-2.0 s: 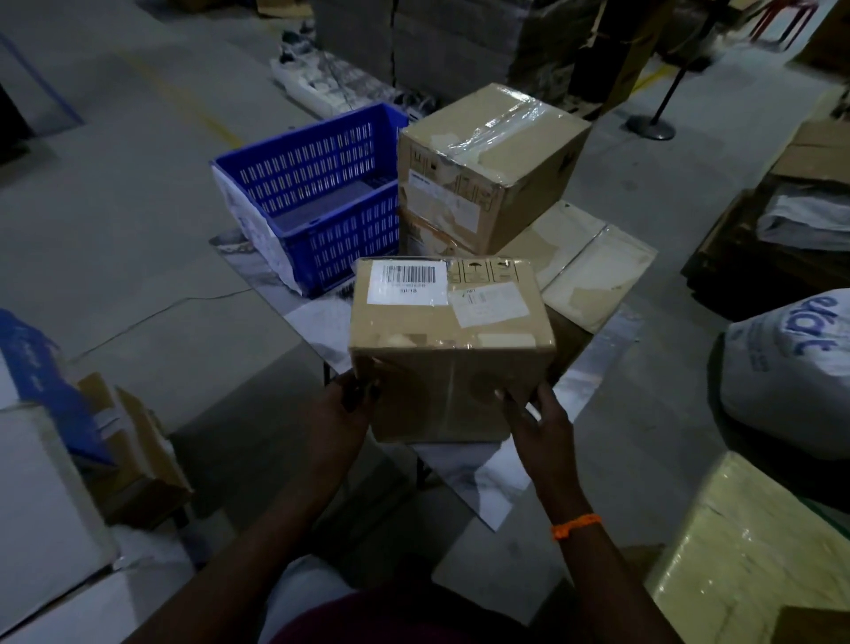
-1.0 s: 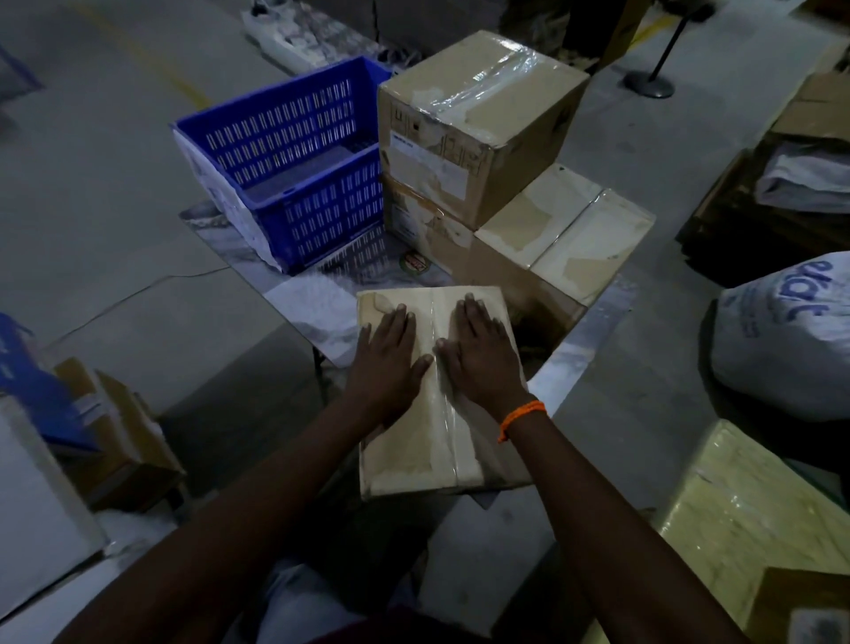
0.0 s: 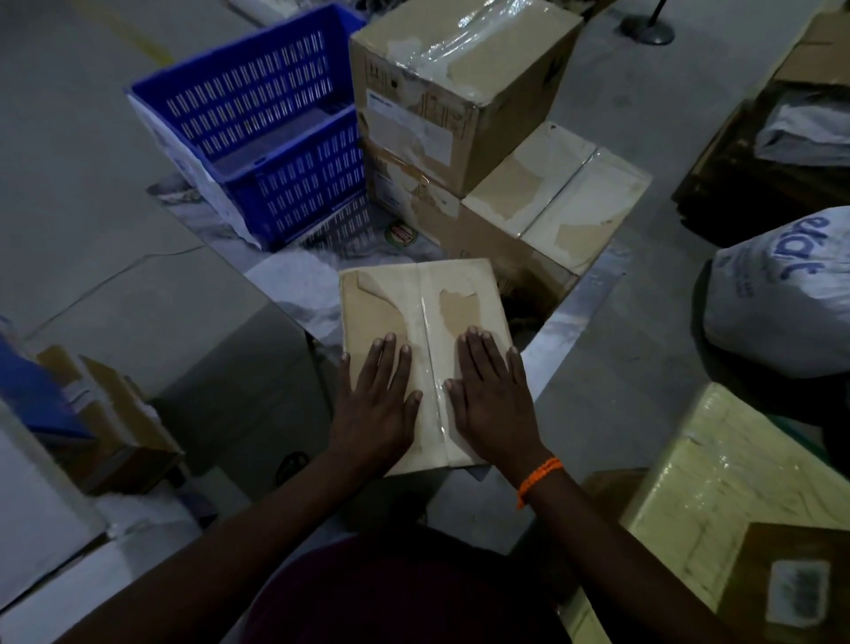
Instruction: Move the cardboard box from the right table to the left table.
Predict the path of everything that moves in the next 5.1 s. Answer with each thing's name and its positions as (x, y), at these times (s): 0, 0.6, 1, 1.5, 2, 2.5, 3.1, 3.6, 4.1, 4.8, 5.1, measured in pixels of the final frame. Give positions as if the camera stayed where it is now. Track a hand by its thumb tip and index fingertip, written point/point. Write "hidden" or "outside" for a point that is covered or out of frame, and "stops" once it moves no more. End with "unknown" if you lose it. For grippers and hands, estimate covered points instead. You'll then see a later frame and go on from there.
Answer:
taped PICO cardboard box: (428, 365) (431, 367) (418, 356) (394, 308) (402, 311) (438, 313) (441, 308) (443, 311) (435, 312) (446, 311) (410, 311)
left hand: (415, 396)/(402, 351) (387, 467)/(380, 392) (391, 460)/(342, 365) (385, 416)/(376, 365) (317, 303)/(298, 260) (354, 333)/(338, 289) (418, 303)/(422, 268) (396, 296)/(394, 250) (402, 311)/(390, 253) (389, 275)/(350, 229) (325, 299)/(293, 244)
right hand: (454, 379)/(466, 337) (496, 393)/(522, 370) (495, 397)/(491, 379) (424, 374)/(414, 329) (476, 358)/(494, 328) (515, 318)/(542, 292) (424, 314)/(436, 275) (475, 312)/(506, 271) (486, 313)/(540, 282) (528, 321)/(534, 294) (496, 344)/(524, 306)

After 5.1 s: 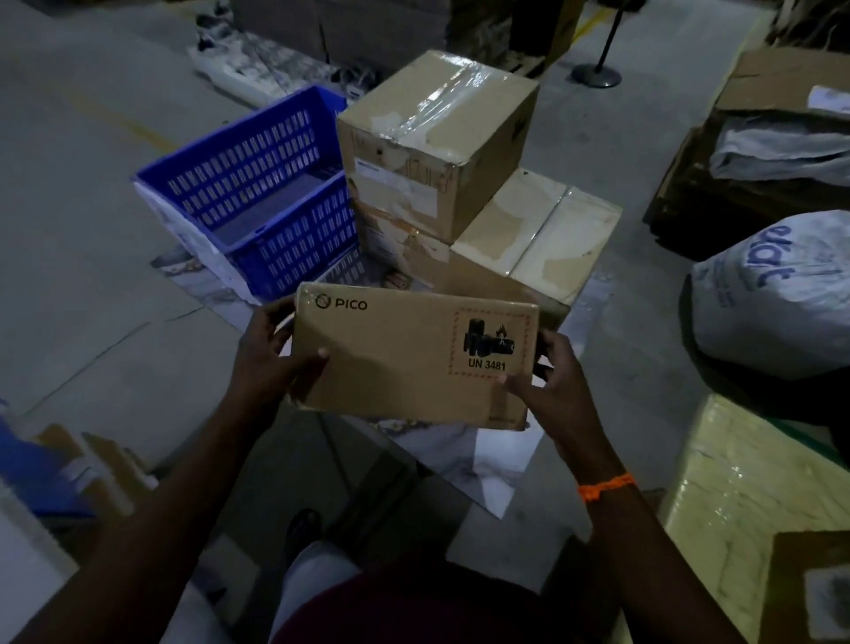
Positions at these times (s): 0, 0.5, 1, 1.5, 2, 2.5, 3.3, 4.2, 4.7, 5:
taped PICO cardboard box: (416, 356) (415, 402) (412, 395) (438, 360) (438, 358) (440, 360) (440, 361) (401, 377) (407, 392) (400, 389)
left hand: (335, 353)/(301, 304) (316, 397)/(314, 401) (327, 362)/(327, 338) (323, 341)/(337, 360) (425, 352)/(421, 311) (408, 353)/(397, 306) (377, 342)/(350, 302) (374, 274)/(350, 226) (419, 403)/(416, 359) (397, 492)/(332, 416)
right hand: (501, 379)/(522, 340) (500, 415)/(508, 412) (476, 372)/(500, 332) (567, 396)/(556, 379) (435, 349)/(443, 316) (451, 347)/(469, 304) (526, 358)/(554, 337) (501, 351)/(498, 372) (513, 395)/(498, 413) (478, 409)/(478, 400)

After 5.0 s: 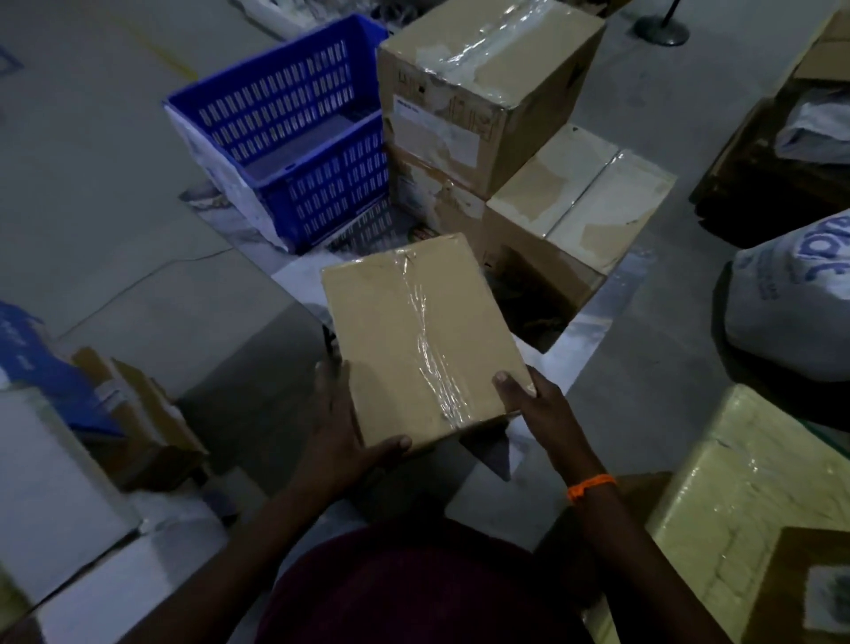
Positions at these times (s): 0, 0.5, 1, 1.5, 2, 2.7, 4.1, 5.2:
taped PICO cardboard box: (422, 343) (416, 277) (654, 208) (693, 178) (640, 142) (627, 127) (609, 146) (609, 146)
left hand: (411, 441)/(351, 362) (376, 391)/(310, 299) (542, 299)/(506, 202) (578, 209)/(596, 135) (545, 165)/(548, 94) (523, 138)/(533, 105) outside (714, 486)/(721, 438)
right hand: (500, 370)/(500, 362) (498, 373)/(501, 338) (690, 378)/(711, 326) (731, 268)/(780, 231) (632, 232)/(714, 183) (621, 238)/(693, 187) outside outside

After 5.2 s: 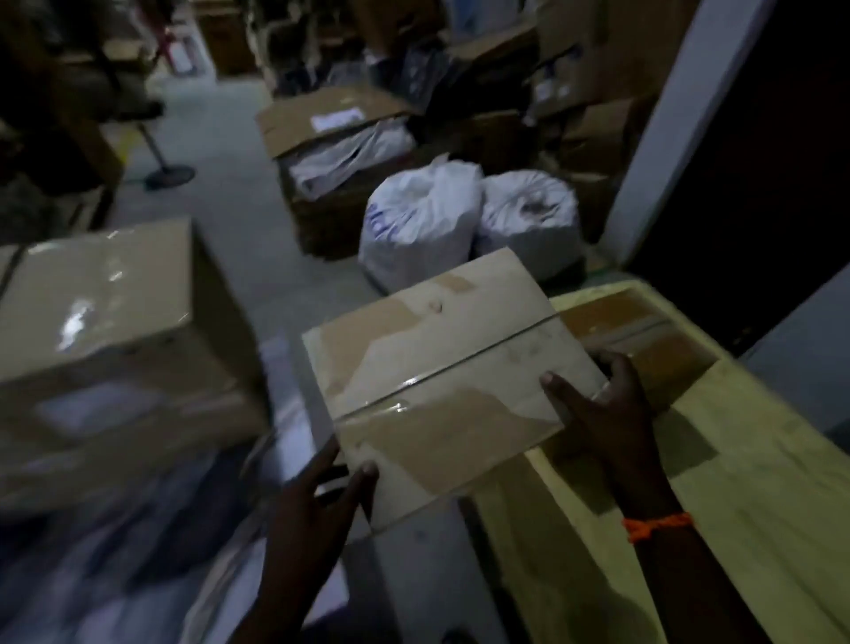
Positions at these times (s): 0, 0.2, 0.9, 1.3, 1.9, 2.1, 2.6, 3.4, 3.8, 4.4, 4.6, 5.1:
PICO cardboard box with torn hole: (449, 385) (268, 514) outside outside outside outside outside outside outside outside outside outside
left hand: (376, 469)/(354, 435) (209, 587)/(208, 565) outside outside/(141, 626) outside/(52, 609) outside outside outside outside outside outside outside
right hand: (540, 380)/(578, 359) (414, 473)/(453, 444) (256, 588)/(298, 543) (284, 545)/(293, 532) (141, 560)/(130, 533) (97, 560)/(152, 475) (141, 599)/(153, 598) (73, 526)/(89, 505) (150, 494)/(162, 493) (217, 515)/(202, 519) (170, 538)/(175, 524) (193, 559)/(195, 533)

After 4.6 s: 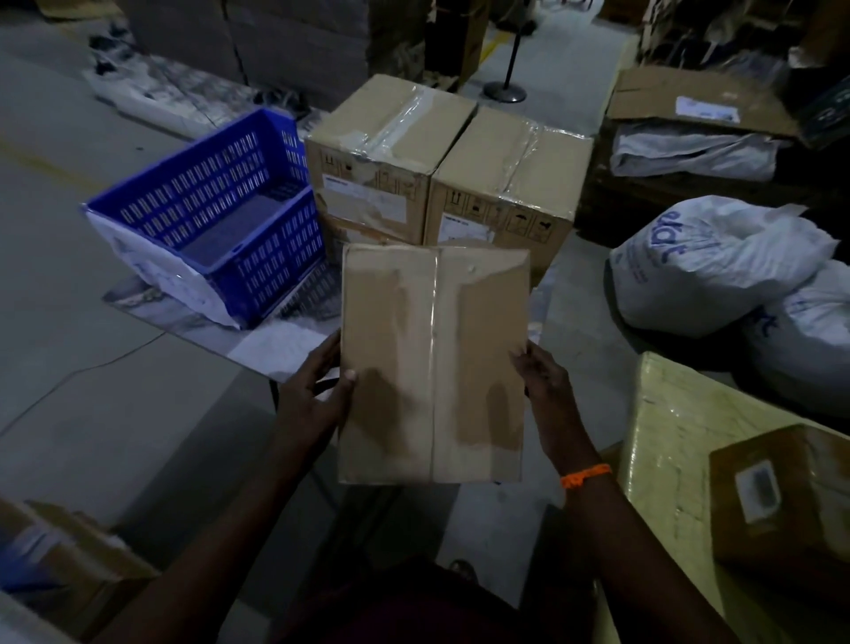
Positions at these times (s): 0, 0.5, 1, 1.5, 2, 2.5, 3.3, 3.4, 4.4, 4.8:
PICO cardboard box with torn hole: (433, 364) (431, 381) (434, 390) (433, 383) (414, 370) (411, 359) (521, 350) (525, 358) (444, 356) (438, 358)
left hand: (357, 371)/(341, 334) (383, 387)/(367, 352) (376, 494)/(369, 427) (359, 428)/(352, 405) (325, 354)/(319, 327) (331, 330)/(328, 314) (441, 339)/(440, 332) (438, 354)/(419, 351) (368, 348)/(353, 327) (364, 359)/(346, 312)
right hand: (511, 347)/(503, 342) (483, 370)/(481, 356) (506, 460)/(505, 450) (524, 423)/(505, 426) (497, 365)/(499, 353) (493, 341)/(515, 320) (506, 322)/(551, 294) (561, 336)/(593, 309) (529, 374)/(541, 346) (524, 385)/(540, 355)

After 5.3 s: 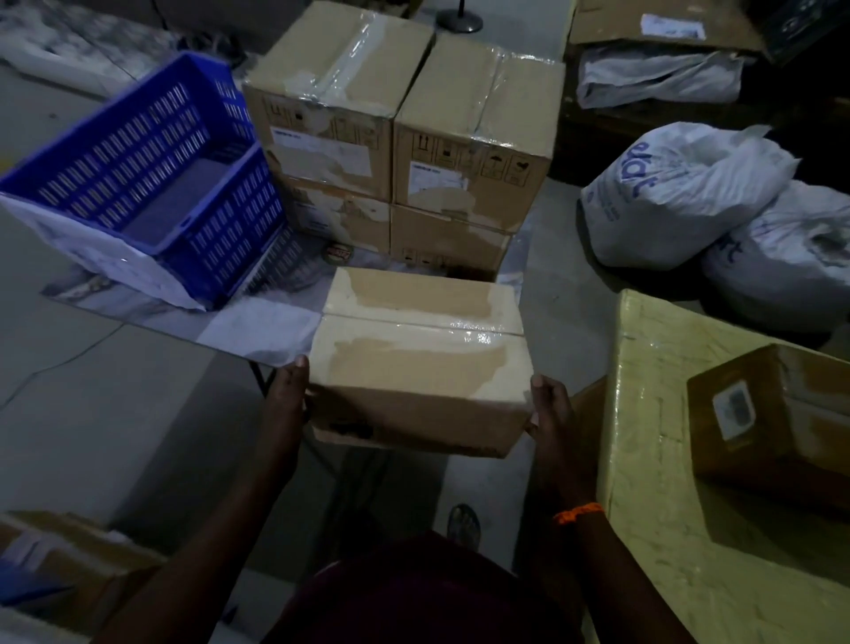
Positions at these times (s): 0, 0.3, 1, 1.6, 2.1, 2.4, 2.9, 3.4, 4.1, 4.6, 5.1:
PICO cardboard box with torn hole: (420, 359) (422, 361) (419, 340) (422, 333) (421, 335) (416, 333) (378, 295) (359, 305) (316, 310) (158, 149) outside
left hand: (301, 356)/(319, 357) (337, 368)/(327, 365) (320, 289)/(319, 278) (325, 330)/(314, 330) (326, 332)/(316, 327) (305, 343)/(313, 343) (259, 332)/(269, 335) (243, 259)/(275, 256) (231, 324)/(229, 279) unknown
right hand: (538, 381)/(527, 377) (512, 381)/(519, 371) (514, 304)/(508, 302) (506, 343)/(517, 329) (511, 344)/(516, 332) (503, 365)/(500, 354) (441, 310)/(472, 263) (413, 318)/(432, 295) (407, 307)/(423, 291) unknown

